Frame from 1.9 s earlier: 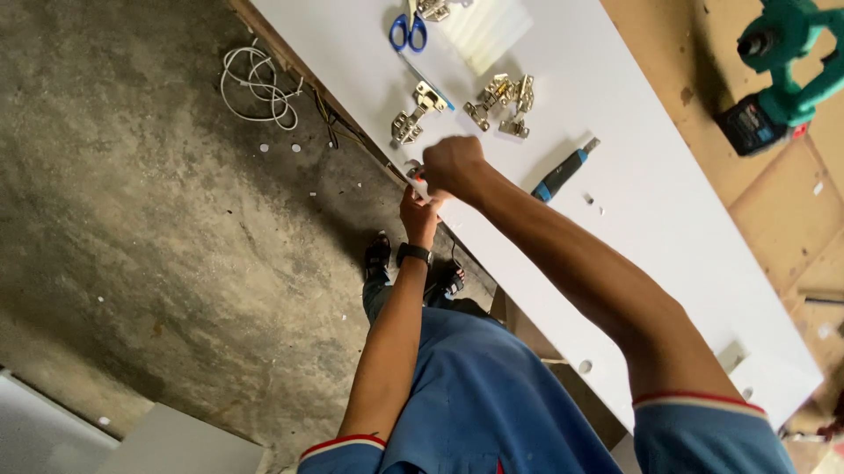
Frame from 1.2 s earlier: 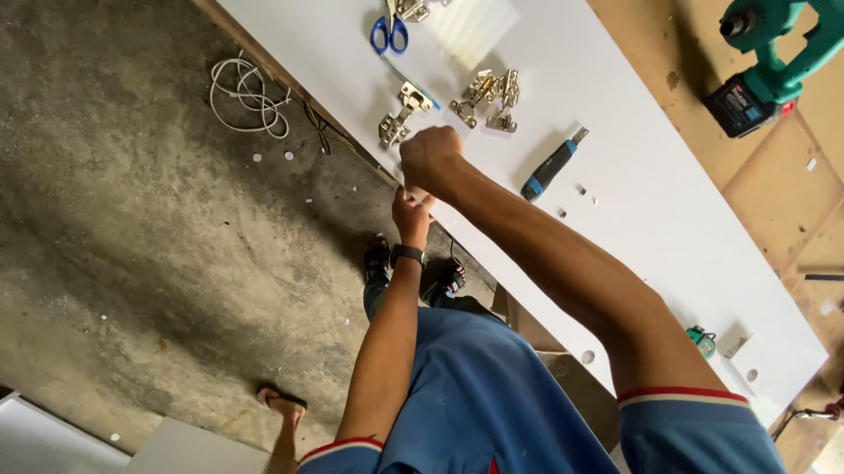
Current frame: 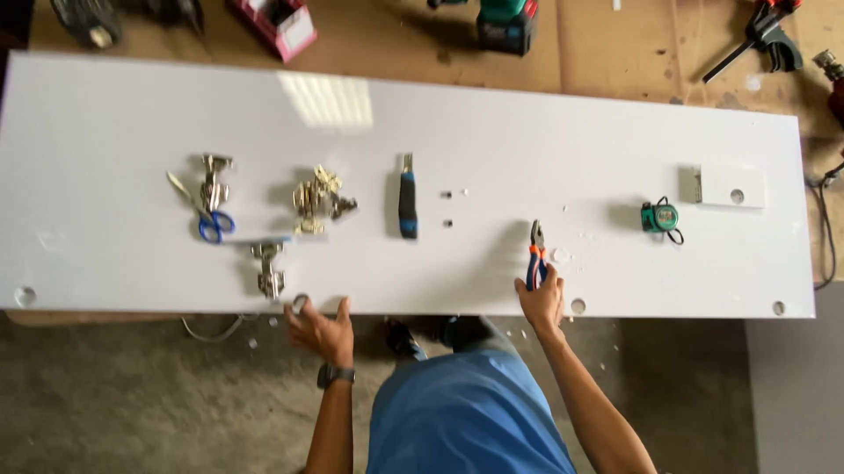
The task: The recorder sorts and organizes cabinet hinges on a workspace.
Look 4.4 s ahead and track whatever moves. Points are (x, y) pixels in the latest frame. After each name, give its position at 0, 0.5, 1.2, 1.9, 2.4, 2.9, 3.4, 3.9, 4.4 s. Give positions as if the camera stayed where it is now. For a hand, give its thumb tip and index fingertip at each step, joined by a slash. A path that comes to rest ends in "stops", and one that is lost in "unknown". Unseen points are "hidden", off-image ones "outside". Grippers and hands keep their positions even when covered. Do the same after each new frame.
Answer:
pliers with orange and blue handles: (537, 254) (522, 224) (502, 270) (498, 254) (468, 189) (497, 231) (525, 257) (516, 257) (514, 251)
small black plastic piece: hidden hidden hidden hidden (412, 155) (449, 195) (482, 230) (493, 225) (494, 223)
left hand: (348, 299)/(307, 300) (345, 308)/(311, 301) (275, 18)/(271, 20) outside/(264, 3) (419, 165)/(411, 152) (449, 243)/(445, 242) (484, 238)/(472, 236) (498, 231)/(496, 218) (488, 226)/(492, 216)
right hand: (517, 283)/(549, 265) (501, 255)/(535, 234) (484, 293)/(486, 284) (495, 281)/(492, 244) (469, 259)/(451, 225) (481, 299)/(473, 259) (533, 333)/(511, 276) (526, 334)/(503, 263) (527, 318)/(547, 242)

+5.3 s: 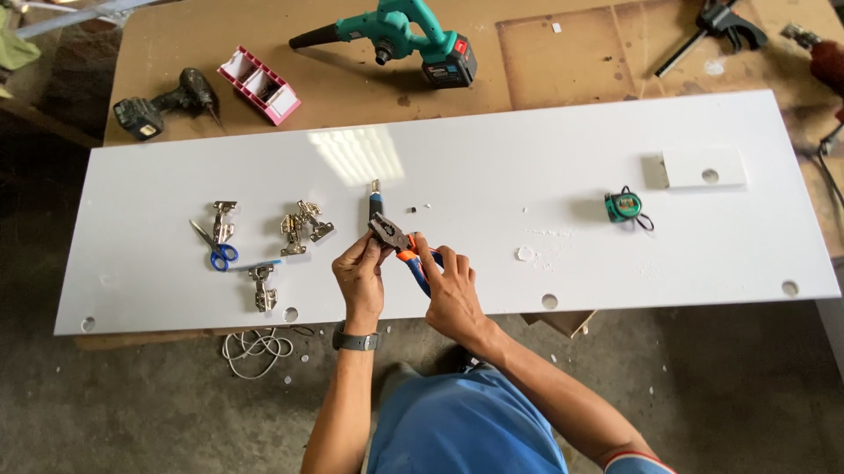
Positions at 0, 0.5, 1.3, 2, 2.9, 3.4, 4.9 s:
pliers with orange and blue handles: (406, 252) (363, 275) (349, 341) (321, 313) (318, 311) (317, 313) (397, 271)
small black plastic piece: (377, 237) (339, 257) (281, 287) (273, 295) (289, 291) hidden (321, 285)
left hand: (374, 241)/(378, 226) (325, 262)/(333, 247) (267, 286)/(283, 280) (258, 297)/(275, 294) (279, 288)/(291, 296) (280, 291)/(291, 303) (308, 284)/(323, 282)
right hand: (442, 296)/(422, 235) (399, 314)/(377, 264) (352, 377)/(341, 349) (324, 362)/(322, 309) (348, 359)/(333, 298) (349, 361)/(328, 297) (401, 320)/(391, 274)

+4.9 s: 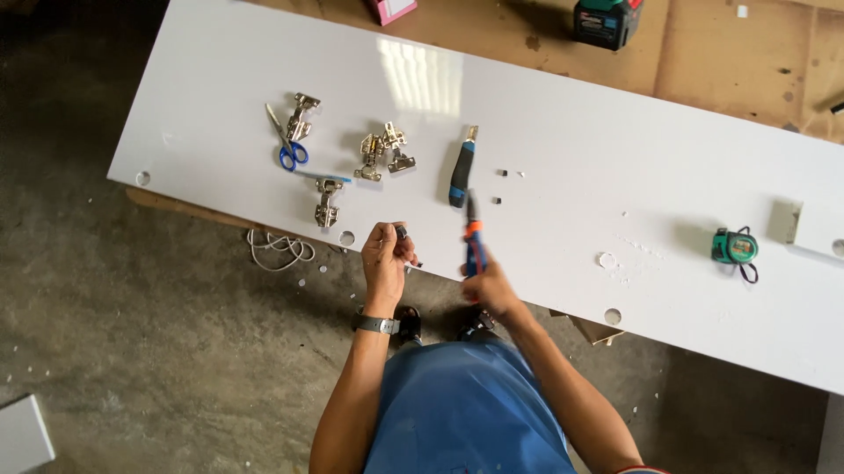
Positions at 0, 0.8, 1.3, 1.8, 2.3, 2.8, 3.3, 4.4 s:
pliers with orange and blue handles: (473, 240) (563, 241) (523, 276) (480, 297) (467, 288) (507, 245) (514, 230) (336, 263)
small black plastic piece: (400, 232) (365, 237) (350, 240) (356, 237) (354, 238) hidden hidden hidden
left hand: (388, 226)/(402, 229) (310, 283)/(312, 282) (350, 240)/(345, 234) (356, 244)/(354, 241) (356, 243)/(355, 245) (345, 237)/(322, 229) (346, 241)/(314, 229) (327, 249)/(328, 230)
right hand: (464, 291)/(464, 239) (534, 258)/(552, 238) (503, 299)/(512, 274) (459, 324)/(472, 296) (450, 325)/(463, 289) (507, 290)/(513, 248) (513, 259)/(525, 224) (321, 292)/(342, 261)

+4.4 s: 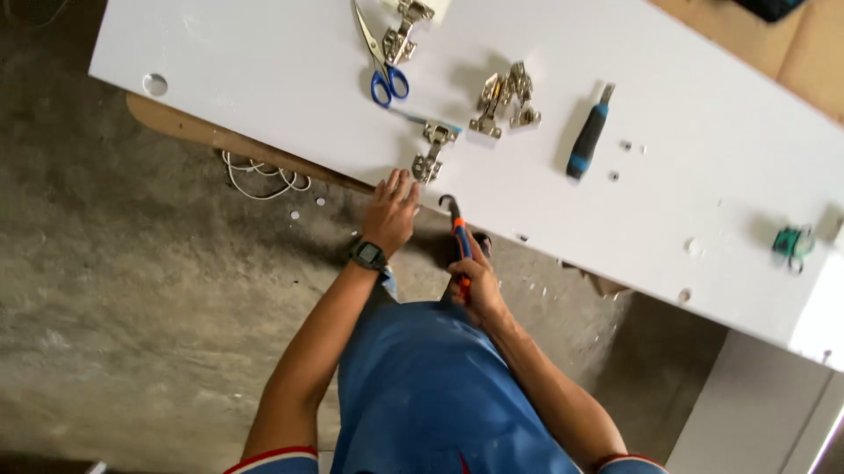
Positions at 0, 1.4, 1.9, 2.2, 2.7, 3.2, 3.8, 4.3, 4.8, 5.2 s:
pliers with orange and blue handles: (460, 237) (462, 236) (469, 237) (453, 236) (461, 238) (464, 235) (553, 239) (653, 220) (659, 213) (659, 214)
metal cabinet hinge: (491, 105) (491, 105) (491, 105) (491, 105) (491, 105) (491, 105) (491, 105) (491, 105) (479, 133) (428, 228)
left hand: (416, 207)/(417, 184) (409, 209)/(423, 181) (407, 206)/(423, 178) (408, 208)/(422, 179) (405, 207)/(422, 180) (404, 206)/(422, 180) (421, 230)/(440, 198) (462, 161)/(485, 118) (477, 115)/(476, 113) (414, 208)/(420, 205)
right hand: (452, 272)/(460, 232) (454, 252)/(458, 241) (462, 238)/(460, 245) (457, 243)/(457, 245) (461, 241)/(461, 245) (468, 240)/(465, 244) (523, 263)/(565, 246) (616, 242)/(667, 240) (622, 237)/(673, 228) (622, 240)/(673, 228)

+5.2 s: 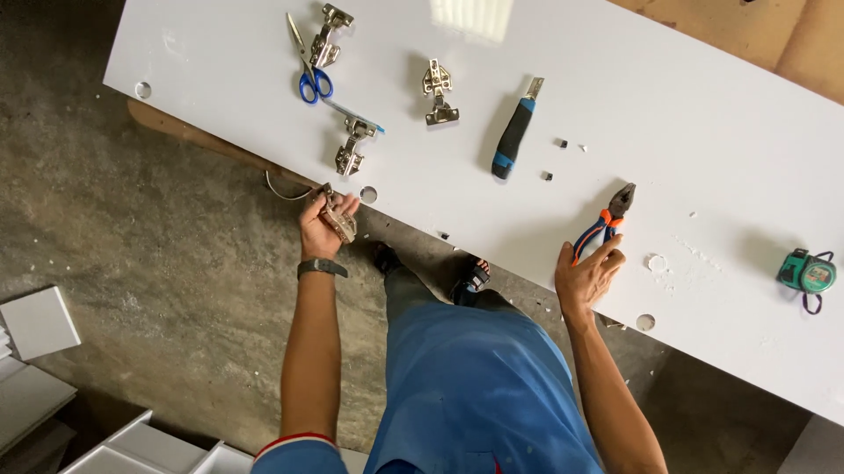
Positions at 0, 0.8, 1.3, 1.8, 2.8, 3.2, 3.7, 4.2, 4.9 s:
metal cabinet hinge: (338, 215) (369, 203) (371, 201) (372, 200) (372, 199) (372, 199) (372, 197) (370, 196) (366, 207)
left hand: (322, 194)/(329, 192) (368, 197)/(357, 204) (372, 191)/(352, 187) (372, 190)/(363, 190) (372, 188)/(368, 200) (373, 189)/(369, 204) (374, 189)/(370, 204) (371, 191)/(365, 205) (441, 273)/(442, 260)

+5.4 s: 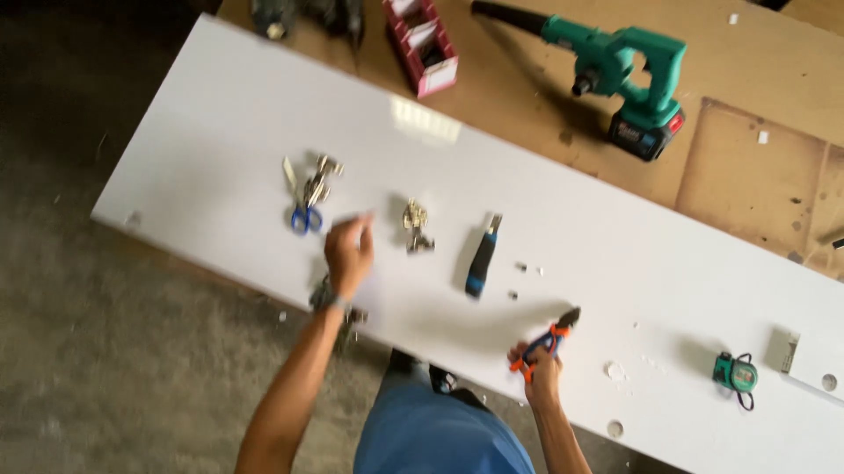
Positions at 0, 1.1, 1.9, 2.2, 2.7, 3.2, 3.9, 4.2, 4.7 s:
pliers with orange and blue handles: (547, 341) (516, 284) (549, 352) (545, 356) (541, 365) (529, 368) (541, 389) (525, 390) (521, 382)
small black plastic piece: hidden (444, 122) (552, 355) (540, 361) (522, 365) (518, 369) (515, 381) (496, 383) (496, 377)
left hand: (367, 226)/(370, 215) (445, 122)/(450, 119) (545, 357)/(546, 348) (532, 356)/(529, 353) (514, 362)/(510, 360) (505, 364)/(505, 363) (511, 382)/(503, 358) (494, 383)/(484, 357) (491, 372)/(487, 356)
right hand: (532, 353)/(524, 347) (504, 307)/(497, 280) (563, 414)/(546, 359) (573, 397)/(561, 362) (573, 410)/(555, 367) (568, 402)/(545, 370) (578, 428)/(551, 373) (559, 423)/(532, 371) (546, 413)/(526, 373)

